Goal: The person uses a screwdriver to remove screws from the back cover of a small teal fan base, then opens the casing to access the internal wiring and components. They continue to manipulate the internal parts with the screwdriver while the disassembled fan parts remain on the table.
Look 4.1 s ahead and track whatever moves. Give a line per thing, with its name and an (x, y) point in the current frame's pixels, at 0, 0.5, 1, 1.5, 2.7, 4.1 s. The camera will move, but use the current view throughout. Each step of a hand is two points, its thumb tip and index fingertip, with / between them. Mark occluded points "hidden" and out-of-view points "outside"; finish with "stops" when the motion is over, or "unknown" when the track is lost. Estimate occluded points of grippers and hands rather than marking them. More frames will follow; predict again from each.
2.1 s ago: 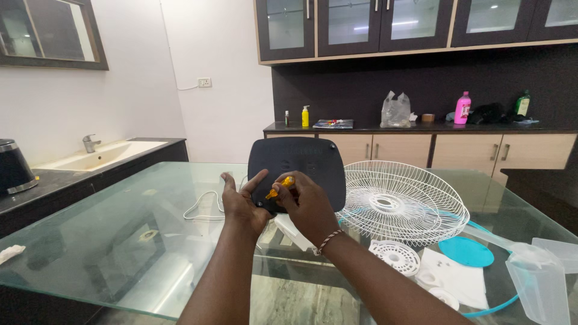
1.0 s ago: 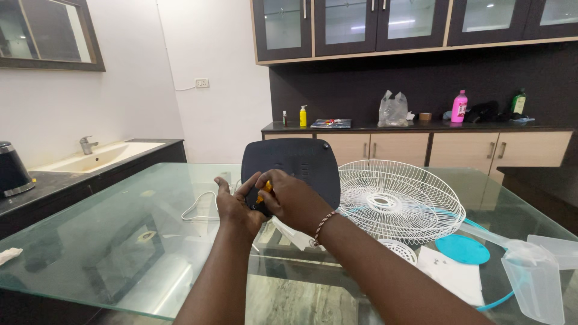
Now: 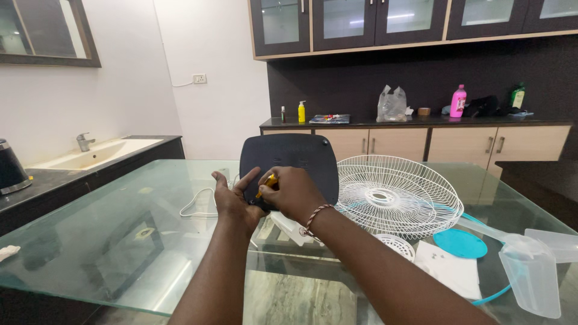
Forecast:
yellow-handled screwdriver: (267, 183) (263, 192) (274, 185) (273, 186) (275, 185) (282, 192)
left hand: (211, 175)/(260, 169) (214, 172)/(264, 169) (216, 175)/(265, 171) (216, 174)/(266, 170) (222, 169)/(270, 171) (224, 168)/(271, 171)
right hand: (261, 189)/(265, 186) (246, 201)/(255, 197) (262, 197)/(265, 189) (255, 191)/(266, 193) (258, 195)/(274, 191) (276, 195)/(280, 183)

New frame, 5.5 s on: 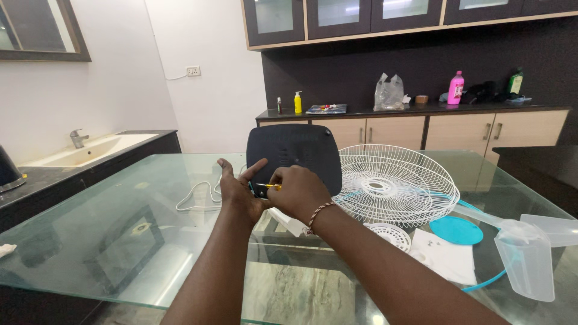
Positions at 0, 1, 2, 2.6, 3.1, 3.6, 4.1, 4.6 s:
yellow-handled screwdriver: (275, 187) (287, 176) (281, 190) (277, 189) (278, 192) (279, 195) (279, 198) (282, 199)
right hand: (271, 192)/(276, 186) (282, 187)/(287, 173) (279, 198)/(284, 195) (276, 197)/(270, 190) (273, 193)/(270, 191) (277, 196)/(274, 192) (288, 207)/(285, 203) (286, 210)/(287, 198)

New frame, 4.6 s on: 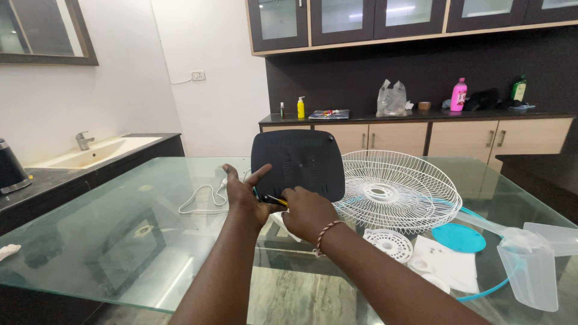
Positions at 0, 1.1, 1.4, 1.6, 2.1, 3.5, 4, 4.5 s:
teal fan base with black bottom cover: (298, 167) (299, 169) (297, 171) (297, 172) (298, 174) (291, 230) (291, 234) (284, 234)
yellow-handled screwdriver: (283, 202) (277, 197) (271, 198) (270, 197) (270, 197) (367, 252) (366, 254) (342, 253)
left hand: (221, 166)/(272, 166) (222, 169)/(272, 168) (219, 175)/(268, 172) (218, 172)/(268, 171) (218, 175)/(263, 170) (218, 254)/(259, 241) (217, 262)/(259, 247) (228, 258)/(257, 246)
right hand: (286, 213)/(288, 202) (263, 203)/(274, 202) (259, 202)/(268, 204) (260, 203)/(274, 209) (262, 204)/(274, 210) (359, 261)/(368, 261) (360, 258)/(364, 259) (343, 263)/(338, 241)

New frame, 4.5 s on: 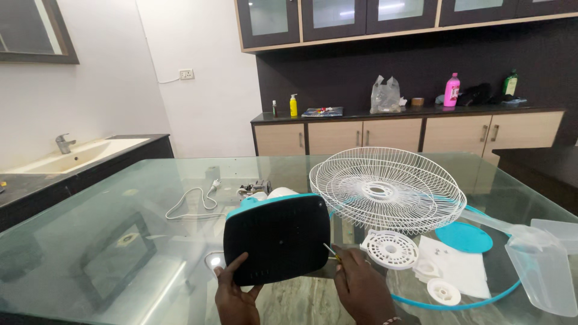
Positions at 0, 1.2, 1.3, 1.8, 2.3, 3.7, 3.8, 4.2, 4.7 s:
teal fan base with black bottom cover: (276, 239) (269, 240) (270, 240) (265, 239) (259, 241) (240, 232) stops
yellow-handled screwdriver: (338, 258) (334, 257) (335, 256) (338, 259) (304, 211) (227, 217) stops
left hand: (217, 267)/(248, 253) (310, 218)/(299, 191) (310, 218)/(298, 191) (300, 211)/(286, 192) (275, 209)/(268, 194) (223, 197)/(221, 194) stops
right hand: (339, 269)/(333, 245) (336, 271)/(333, 247) (335, 269)/(335, 247) (336, 262)/(335, 241) (286, 232)/(295, 193) (219, 221)/(221, 202) stops

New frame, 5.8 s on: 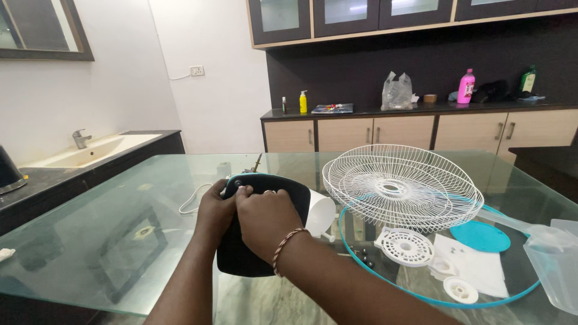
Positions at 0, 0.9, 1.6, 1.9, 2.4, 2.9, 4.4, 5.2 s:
yellow-handled screwdriver: (243, 193) (246, 191) (243, 204) (252, 195) (248, 192) (254, 195) (259, 198) (254, 198)
right hand: (246, 214)/(247, 190) (247, 185)/(236, 204) (224, 202)/(235, 200) (242, 192)/(250, 181) (243, 203)/(241, 195) (250, 198)/(249, 192) (245, 186)/(254, 194) (247, 197)/(259, 210)

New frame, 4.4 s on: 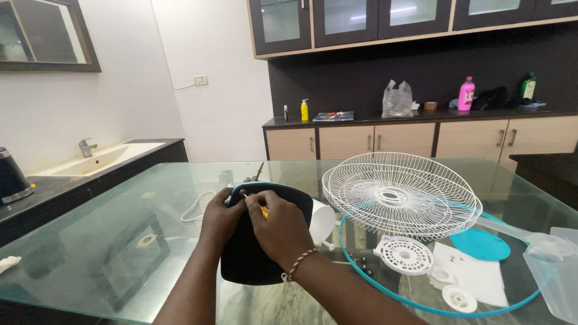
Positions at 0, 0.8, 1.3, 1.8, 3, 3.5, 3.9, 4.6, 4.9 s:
yellow-handled screwdriver: (259, 208) (255, 208) (249, 207) (250, 210) (254, 207) (250, 221) (255, 217) (249, 208) (254, 207)
left hand: (249, 199)/(244, 192) (253, 196)/(248, 195) (253, 196)/(247, 196) (254, 196)/(246, 196) (251, 197)/(246, 195) (251, 196)/(244, 196) (251, 197)/(244, 197) (250, 197)/(243, 194) (245, 198)/(230, 180)
right hand: (245, 197)/(254, 204) (248, 207)/(260, 219) (246, 219)/(259, 218) (242, 212)/(251, 220) (249, 213)/(243, 214) (242, 213)/(240, 211) (252, 205)/(248, 207) (247, 209)/(245, 204) (253, 206)/(249, 205)

